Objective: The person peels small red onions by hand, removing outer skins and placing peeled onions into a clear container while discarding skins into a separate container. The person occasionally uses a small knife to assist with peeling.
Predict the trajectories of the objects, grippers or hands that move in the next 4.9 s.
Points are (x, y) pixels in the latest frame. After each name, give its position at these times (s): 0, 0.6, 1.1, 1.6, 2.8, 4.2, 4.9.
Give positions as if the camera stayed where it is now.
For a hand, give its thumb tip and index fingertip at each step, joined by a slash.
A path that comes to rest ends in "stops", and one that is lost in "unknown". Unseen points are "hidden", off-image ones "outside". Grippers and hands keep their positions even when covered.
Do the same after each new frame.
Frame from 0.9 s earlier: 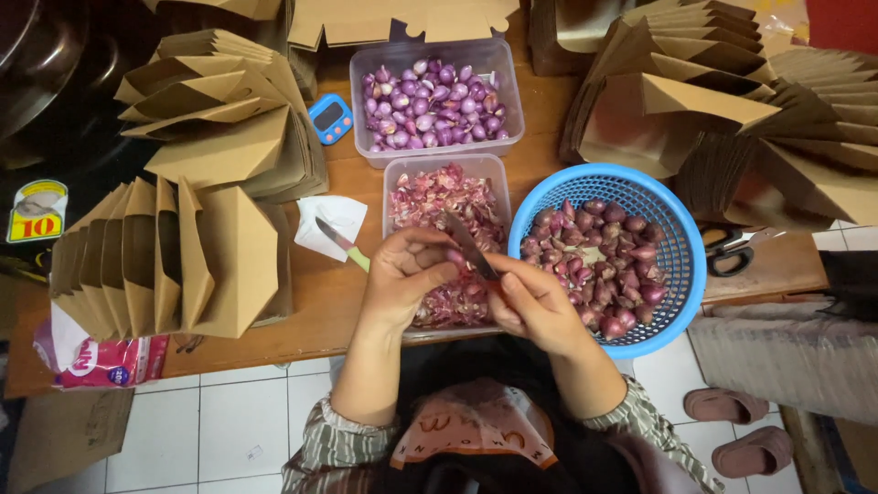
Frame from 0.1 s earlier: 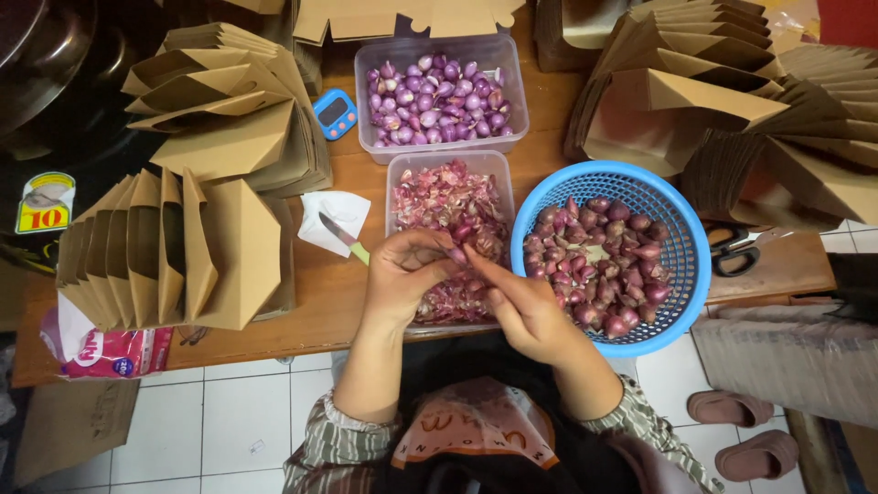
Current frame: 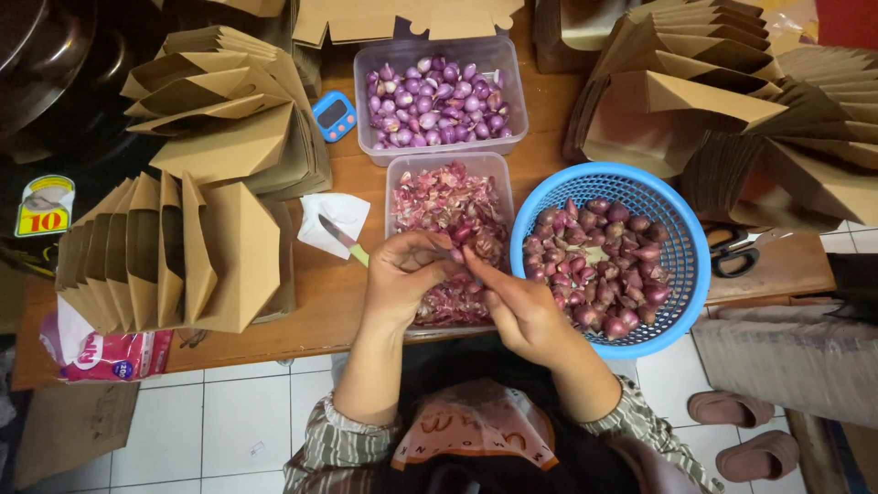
left hand: (458, 268)/(442, 248) (459, 268)/(449, 244) (459, 265)/(444, 240) (459, 265)/(451, 238) (447, 257)/(449, 238) (461, 266)/(445, 224) (458, 257)/(453, 240)
right hand: (494, 294)/(469, 262) (505, 282)/(476, 259) (494, 286)/(471, 246) (505, 278)/(478, 254) (488, 284)/(463, 252) (504, 270)/(478, 242) (496, 282)/(471, 248)

